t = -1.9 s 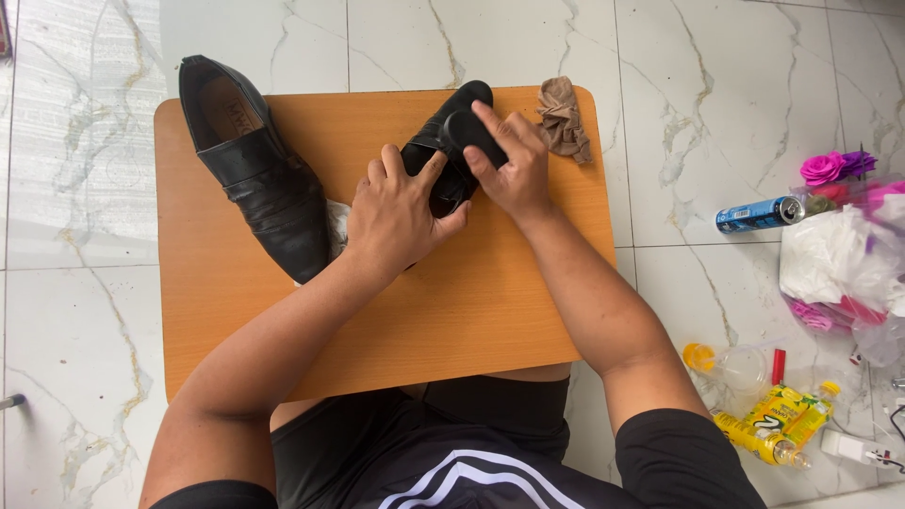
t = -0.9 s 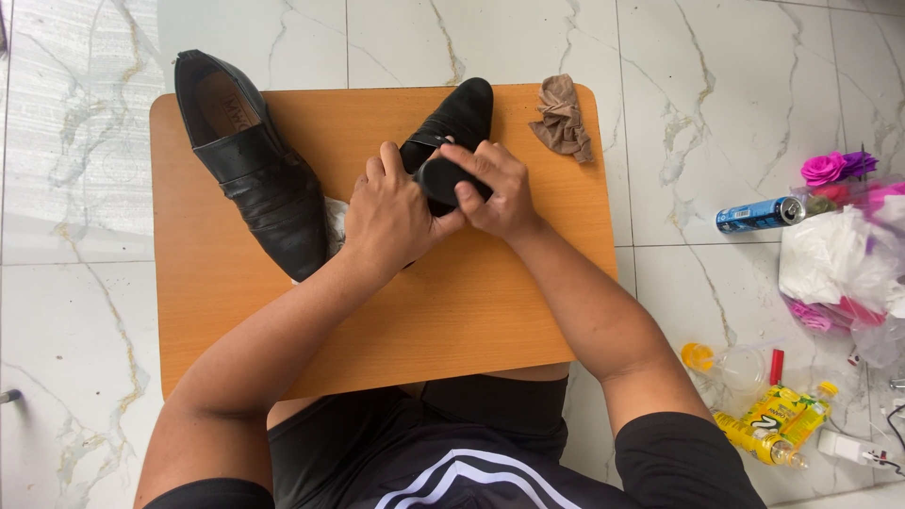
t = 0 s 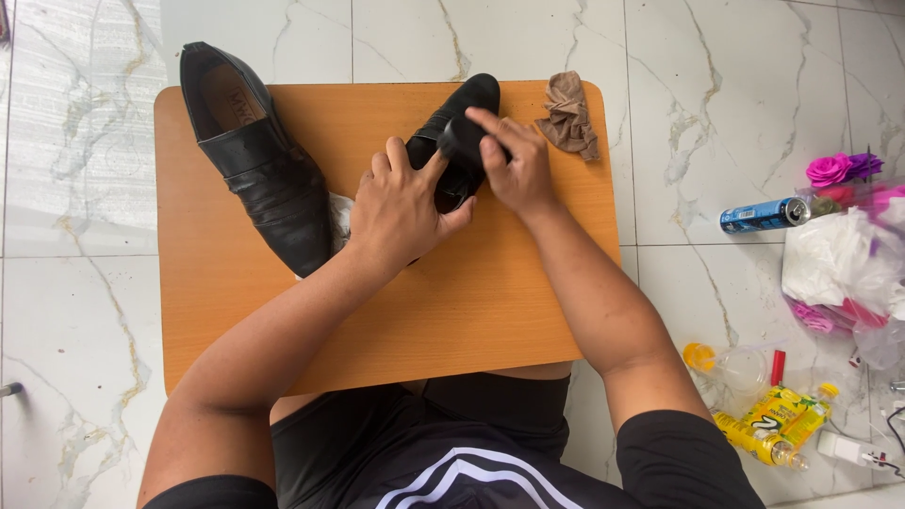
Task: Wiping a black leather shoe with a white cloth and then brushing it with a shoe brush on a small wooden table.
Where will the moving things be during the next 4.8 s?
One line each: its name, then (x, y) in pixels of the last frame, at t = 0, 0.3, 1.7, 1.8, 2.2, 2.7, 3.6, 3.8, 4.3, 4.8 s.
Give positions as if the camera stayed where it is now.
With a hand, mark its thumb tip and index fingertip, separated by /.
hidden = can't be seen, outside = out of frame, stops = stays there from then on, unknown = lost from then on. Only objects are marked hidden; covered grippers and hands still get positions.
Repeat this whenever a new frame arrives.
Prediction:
black oval shoe brush: (471, 141) (471, 149) (518, 114) (513, 118) (485, 155) (464, 175) (474, 176) (469, 181) (474, 183) (476, 185)
left hand: (475, 202)/(432, 157) (475, 200)/(434, 153) (475, 200)/(441, 148) (475, 200)/(443, 148) (477, 206)/(448, 138) (478, 208)/(448, 138) (480, 208)/(458, 127) (482, 212)/(456, 130) (477, 212)/(460, 141) (473, 209)/(458, 132)
right hand: (488, 144)/(471, 115) (475, 159)/(466, 119) (552, 108)/(520, 89) (548, 112)/(516, 95) (508, 157)/(483, 122) (462, 193)/(453, 143) (494, 165)/(462, 151) (488, 176)/(459, 157) (501, 170)/(461, 163) (506, 164)/(462, 166)

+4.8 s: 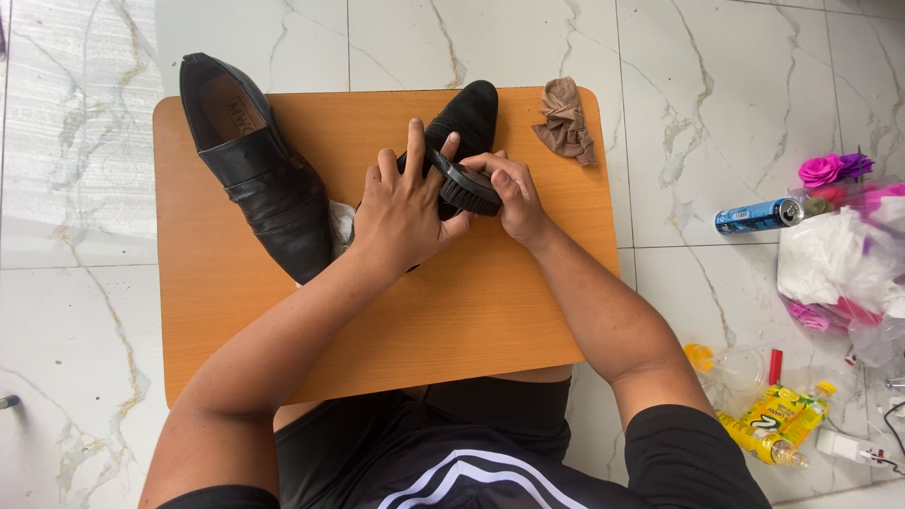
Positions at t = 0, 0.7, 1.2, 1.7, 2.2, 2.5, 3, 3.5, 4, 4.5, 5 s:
black oval shoe brush: (470, 188) (470, 164) (459, 180) (485, 138) (486, 134) (496, 134) (484, 133) (472, 149) (479, 153) (471, 169) (472, 151)
left hand: (467, 212)/(450, 137) (470, 209)/(444, 127) (466, 213)/(447, 125) (468, 208)/(444, 131) (472, 209)/(450, 132) (473, 210)/(451, 132) (474, 206)/(439, 151) (473, 208)/(431, 159) (475, 203)/(445, 164) (474, 208)/(416, 133) (474, 207)/(422, 141)
right hand: (498, 167)/(455, 170) (467, 187)/(467, 139) (444, 206)/(458, 152) (468, 159)/(496, 113) (467, 147)/(495, 112) (493, 141)/(508, 112) (472, 148)/(488, 120) (460, 163)/(478, 138) (485, 160)/(483, 138) (462, 190)/(469, 152) (464, 164)/(477, 136)

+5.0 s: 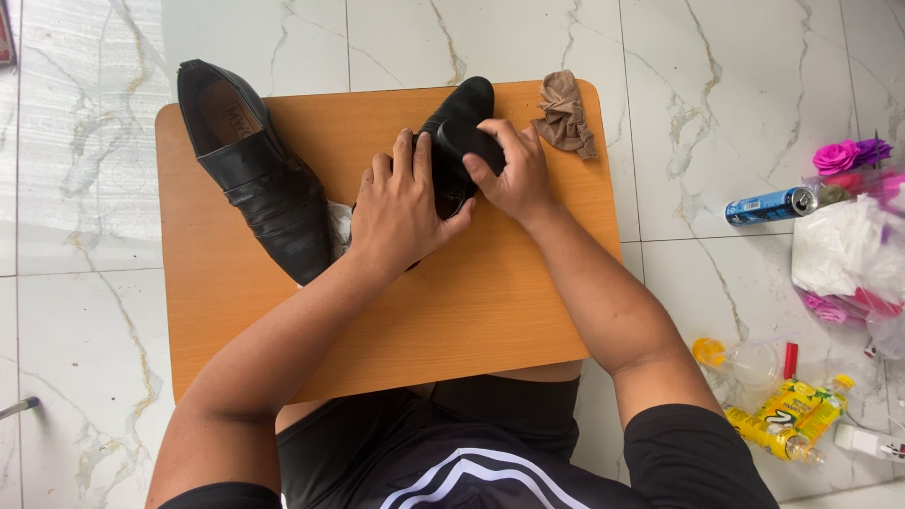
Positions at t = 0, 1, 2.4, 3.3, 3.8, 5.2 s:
black oval shoe brush: (468, 147) (464, 149) (463, 145) (469, 144) (463, 169) (466, 160)
right hand: (460, 159)/(473, 131) (467, 160)/(472, 134) (456, 156)/(466, 125) (465, 149)/(476, 126) (456, 185)/(457, 150) (459, 172)/(462, 139)

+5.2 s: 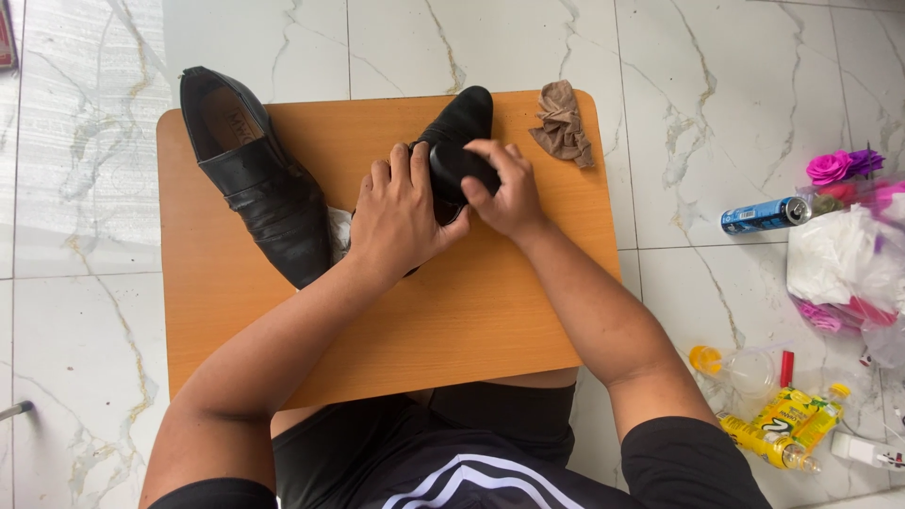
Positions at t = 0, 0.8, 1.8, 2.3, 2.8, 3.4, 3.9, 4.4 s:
black oval shoe brush: (462, 170) (465, 158) (459, 157) (456, 175) (470, 149) (474, 161) (461, 151) (460, 152)
left hand: (466, 206)/(414, 148) (468, 208)/(416, 149) (467, 207)/(414, 148) (466, 209)/(410, 151) (469, 207)/(412, 151) (494, 240)/(471, 173) (413, 482)/(372, 508) (467, 490)/(427, 486)
right hand: (455, 182)/(458, 150) (462, 164)/(466, 145) (452, 167)/(462, 141) (446, 191)/(454, 152) (462, 158)/(468, 138) (460, 179)/(462, 146) (466, 157)/(466, 138) (466, 157)/(465, 141)

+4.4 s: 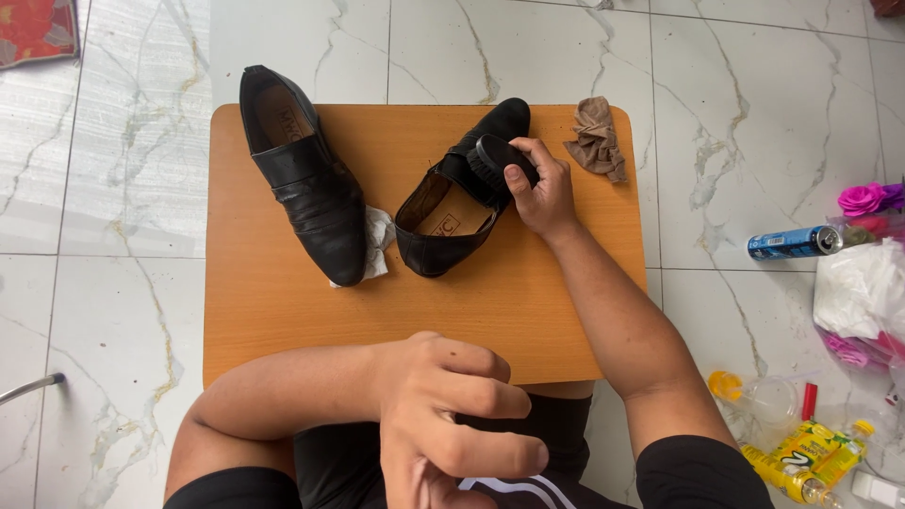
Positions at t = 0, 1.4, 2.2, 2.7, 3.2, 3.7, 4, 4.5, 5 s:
left hand: (508, 498)/(471, 490) (535, 415)/(540, 481) (492, 481)/(510, 478) (516, 472)/(541, 466) (533, 500)/(525, 490) (542, 440)/(556, 453) (552, 452)/(537, 470) (501, 508)/(519, 501) outside/(495, 508)

